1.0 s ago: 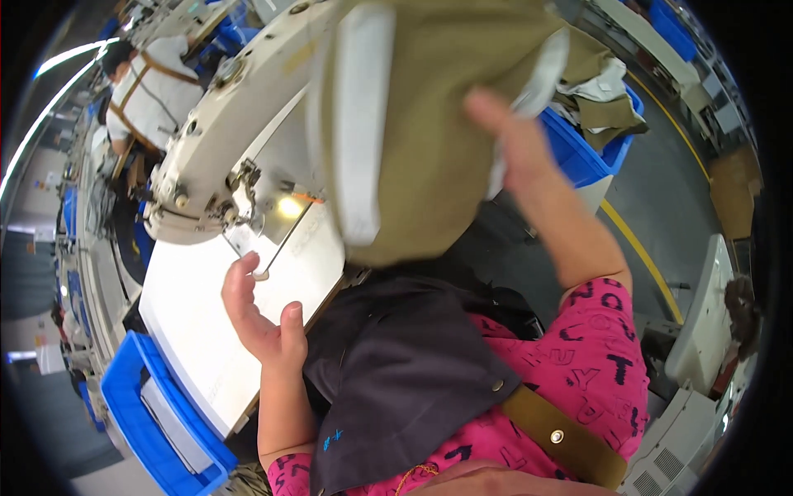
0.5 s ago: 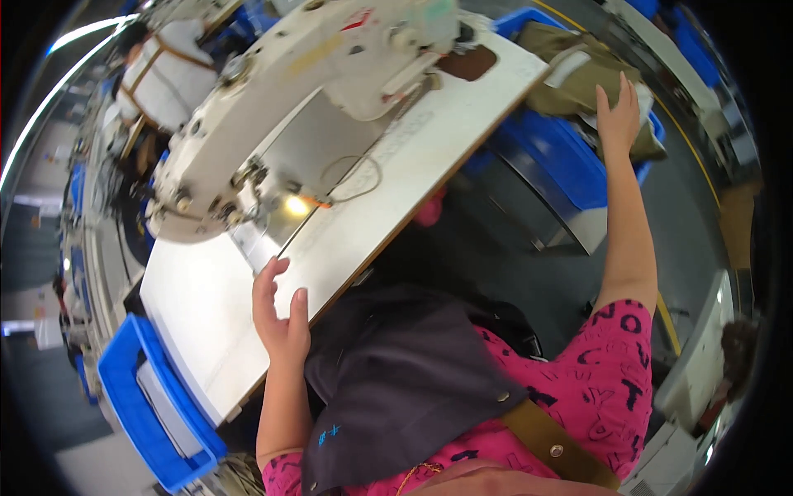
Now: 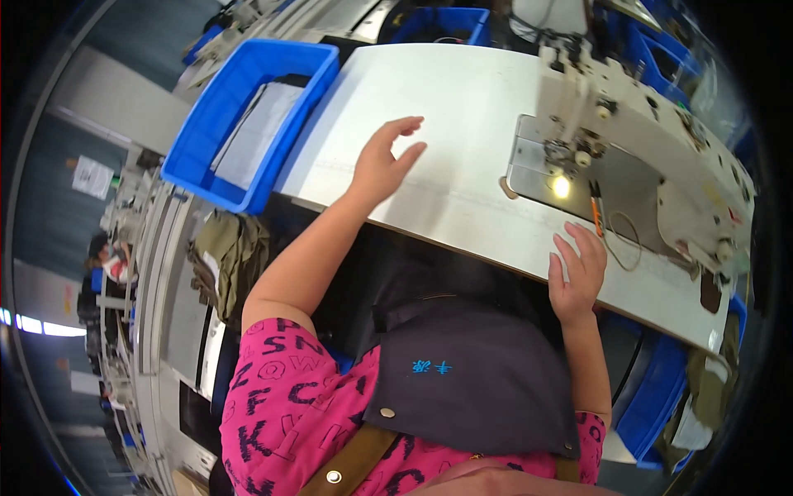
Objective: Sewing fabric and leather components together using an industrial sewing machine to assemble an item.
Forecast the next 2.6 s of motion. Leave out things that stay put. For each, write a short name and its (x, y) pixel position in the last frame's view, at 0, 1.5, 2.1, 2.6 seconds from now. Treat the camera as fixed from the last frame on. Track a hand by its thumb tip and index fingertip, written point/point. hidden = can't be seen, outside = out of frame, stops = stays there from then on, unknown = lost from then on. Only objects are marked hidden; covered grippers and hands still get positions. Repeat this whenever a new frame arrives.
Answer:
pale gray fabric panel with dark edge: (258, 134) (259, 128) (375, 121) (449, 161)
left hand: (423, 147)/(419, 121) (274, 156)/(269, 154) (395, 126)/(394, 133) (483, 173)/(485, 182)
right hand: (559, 257)/(563, 238) (530, 229)/(532, 218) (491, 235)/(491, 216) (481, 251)/(490, 226)

